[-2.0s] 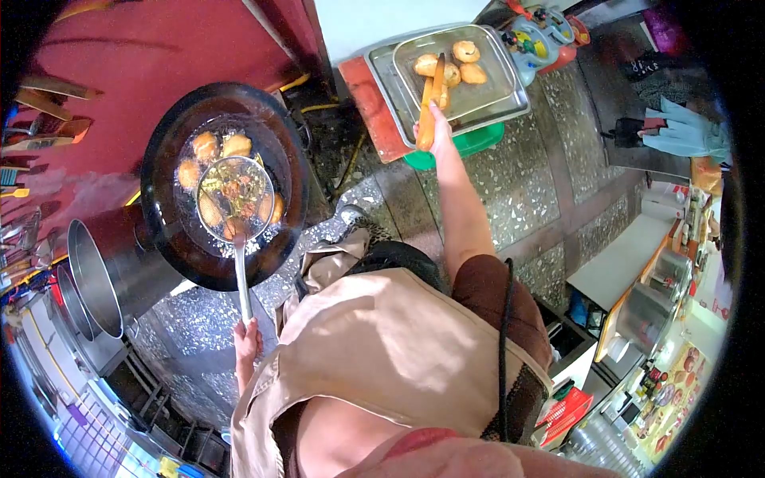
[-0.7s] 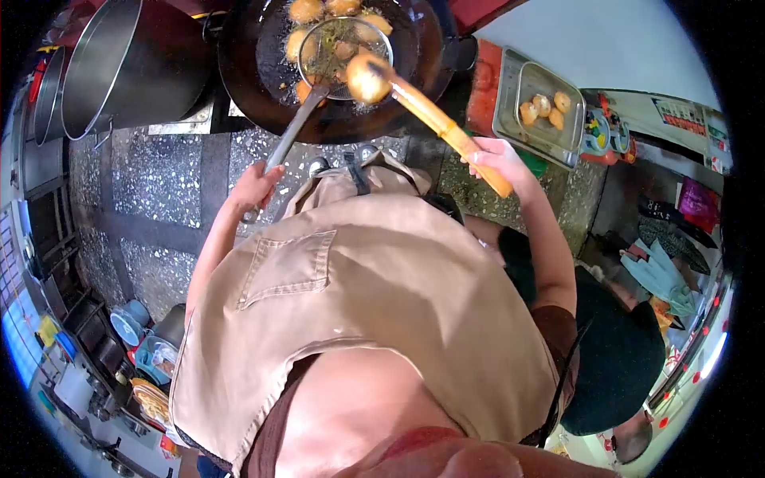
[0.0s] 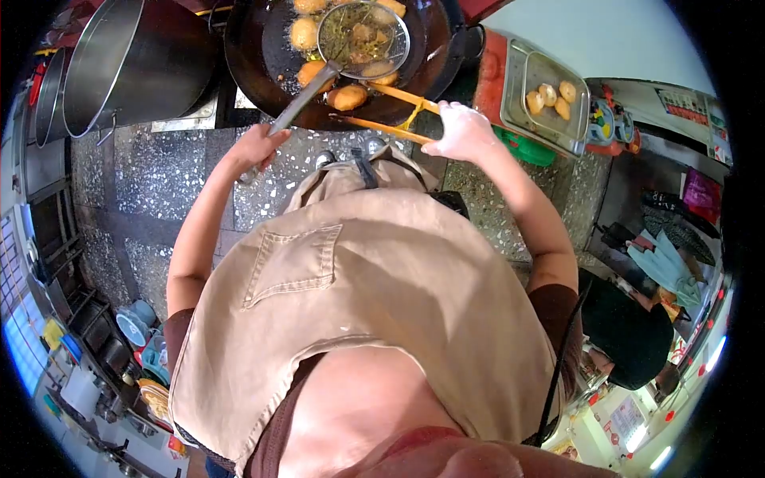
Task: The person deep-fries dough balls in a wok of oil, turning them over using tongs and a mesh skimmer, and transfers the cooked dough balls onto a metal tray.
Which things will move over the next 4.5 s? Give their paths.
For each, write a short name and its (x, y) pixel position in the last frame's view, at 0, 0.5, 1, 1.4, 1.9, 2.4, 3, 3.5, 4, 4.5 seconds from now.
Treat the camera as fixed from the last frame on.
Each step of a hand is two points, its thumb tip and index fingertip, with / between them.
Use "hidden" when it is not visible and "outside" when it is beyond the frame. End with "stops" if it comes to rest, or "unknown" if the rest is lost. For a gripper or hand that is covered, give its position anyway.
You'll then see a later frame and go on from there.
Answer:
bamboo tongs: (400, 114) (385, 109) (384, 107) (384, 111) (381, 112) (358, 110) (372, 126) (394, 104) (417, 100) (441, 92)
metal mesh skimmer: (361, 45) (359, 43) (357, 43) (360, 44) (331, 33) (303, 46) (303, 55) stops
golden dough ball: (348, 97) (345, 84) (341, 84) (343, 86) (340, 86) (322, 85) stops
golden dough ball with white patch: (382, 74) (382, 74) (382, 74) (382, 74) (382, 74) (382, 74) (382, 74) (362, 81) (384, 54) (384, 54)
left hand: (290, 132)/(274, 146) (288, 131)/(275, 142) (288, 133)/(274, 147) (286, 138)/(271, 151) (265, 143)/(257, 158) (240, 156)/(233, 171) (233, 158)/(220, 172) (233, 159)/(222, 174) stops
right hand: (429, 147)/(444, 104) (399, 139)/(426, 114) (402, 137)/(422, 112) (403, 141)/(421, 117) (397, 143)/(416, 124) (367, 138)/(386, 121) (390, 157)/(416, 131) (413, 137)/(436, 99) (435, 134)/(464, 99) (439, 126)/(480, 108)

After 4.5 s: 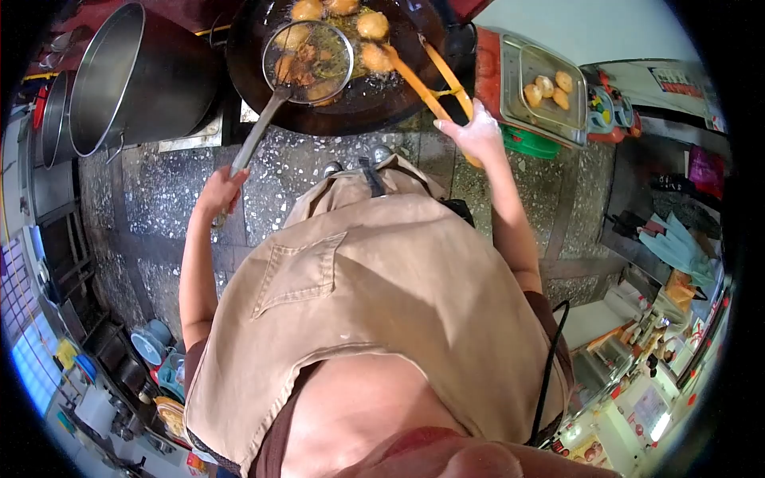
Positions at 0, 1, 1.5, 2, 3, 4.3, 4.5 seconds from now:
bamboo tongs: (440, 91) (429, 107) (435, 118) (427, 118) (425, 125) (446, 100) (422, 107)
left hand: (248, 169)/(238, 184) (256, 159)/(243, 169) (260, 159)/(246, 169) (254, 161)/(240, 172) (254, 160)/(240, 172) (247, 167)/(234, 181) (246, 167)/(235, 182)
right hand: (441, 124)/(479, 103) (428, 132)/(412, 141) (426, 144)/(411, 146) (418, 154)/(408, 151) (419, 158)/(417, 150) (445, 143)/(480, 114) (443, 147)/(463, 107)

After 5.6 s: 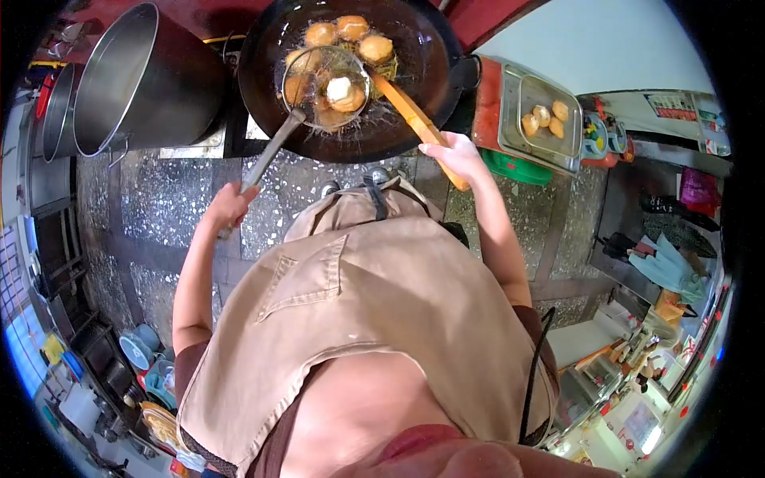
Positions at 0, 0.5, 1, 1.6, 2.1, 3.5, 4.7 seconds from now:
bamboo tongs: (417, 122) (448, 100) (437, 116) (426, 125) (426, 129) (434, 131) (436, 135)
right hand: (422, 151)/(429, 144) (451, 143)/(467, 125) (439, 159)/(463, 137) (434, 166)/(462, 142) (434, 174)/(464, 146) (439, 175)/(471, 148) (437, 181)/(469, 154)

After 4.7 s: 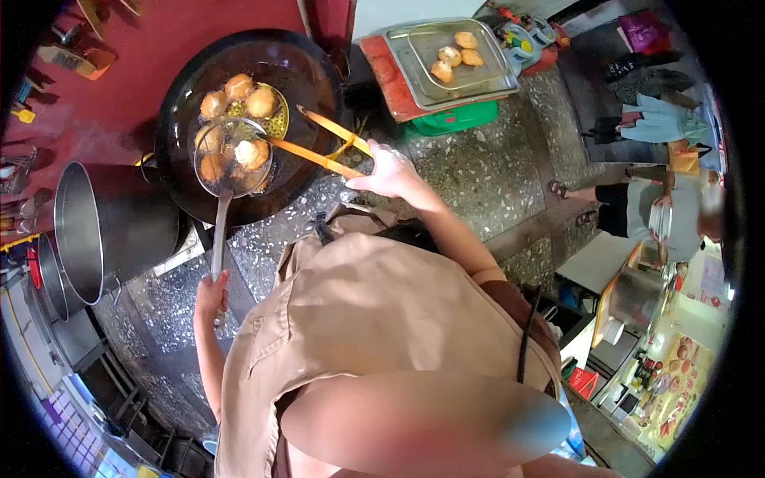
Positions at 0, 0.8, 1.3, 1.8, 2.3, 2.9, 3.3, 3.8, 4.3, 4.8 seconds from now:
bamboo tongs: (331, 146) (329, 148) (317, 158) (300, 172) (301, 123) (273, 94) (262, 94) (279, 78) (282, 76) (285, 78)
golden dough ball: (251, 182) (251, 182) (251, 182) (251, 182) (255, 107) (243, 104) stops
golden dough ball: (262, 102) (262, 102) (262, 102) (262, 102) (262, 102) (262, 102) (217, 98) stops
golden dough ball: (239, 87) (239, 87) (239, 87) (239, 87) (239, 87) (239, 87) (239, 87) (263, 84) (275, 94) (275, 94)
right hand: (353, 186)/(376, 141) (350, 184)/(372, 138) (346, 183)/(360, 136) (330, 183)/(332, 151) (327, 145)/(335, 106) (294, 87)/(282, 74) (288, 100)/(289, 77) (300, 90)/(304, 66) (308, 76)/(301, 58) (315, 91)/(307, 61)

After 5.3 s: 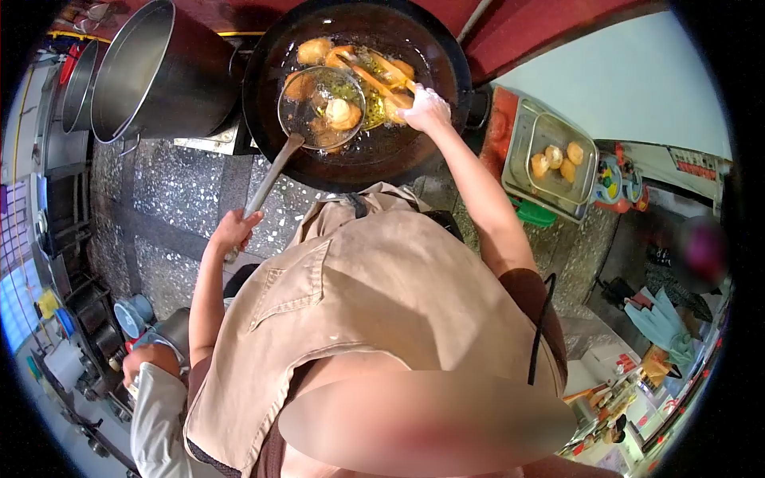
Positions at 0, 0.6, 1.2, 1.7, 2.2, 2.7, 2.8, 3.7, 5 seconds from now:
bamboo tongs: (385, 81) (367, 82) (368, 100) (355, 110) (360, 119) (358, 111) (359, 111) (348, 124) (543, 173)
golden dough ball: (342, 57) (336, 55) (303, 88) (305, 114) (303, 113) (293, 115) (294, 115) (302, 105) (549, 143)
right hand: (400, 110)/(421, 84) (371, 102)/(393, 94) (390, 122)/(403, 103) (381, 138)/(387, 93) (391, 124)/(385, 101) (387, 124)/(378, 92) (387, 126)/(379, 93) (359, 153)/(374, 125) (519, 187)/(540, 196)

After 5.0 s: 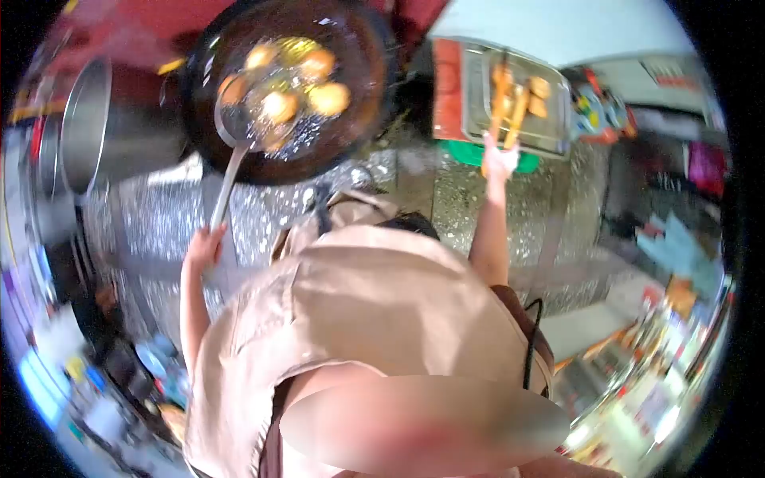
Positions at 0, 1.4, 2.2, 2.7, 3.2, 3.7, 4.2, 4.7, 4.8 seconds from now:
bamboo tongs: (507, 114) (333, 123) (323, 122) (322, 146) (317, 153) (321, 154) (349, 127) (352, 77) (336, 61)
metal mesh skimmer: (256, 111) (203, 101) (197, 108) (201, 113) (215, 112) (244, 112) (260, 116) (257, 118) (255, 120)
golden dough ball with white patch: (279, 106) (223, 88) (214, 94) (219, 99) (233, 101) (265, 108) (278, 119) stops
golden dough ball: (502, 79) (484, 81) stops
left hand: (224, 225)/(217, 244) (227, 223)/(227, 235) (244, 219)/(244, 225) (249, 225)/(249, 232) (250, 230)/(250, 235) (247, 230)/(249, 241) (240, 229)/(236, 244) stops
right hand: (484, 134)/(511, 139) (345, 158)/(375, 115) (332, 151)/(349, 134) (339, 176)/(359, 132) (339, 181)/(356, 145) (344, 187)/(362, 146) (364, 167)/(396, 125) (364, 116)/(390, 73) (356, 92)/(363, 50)

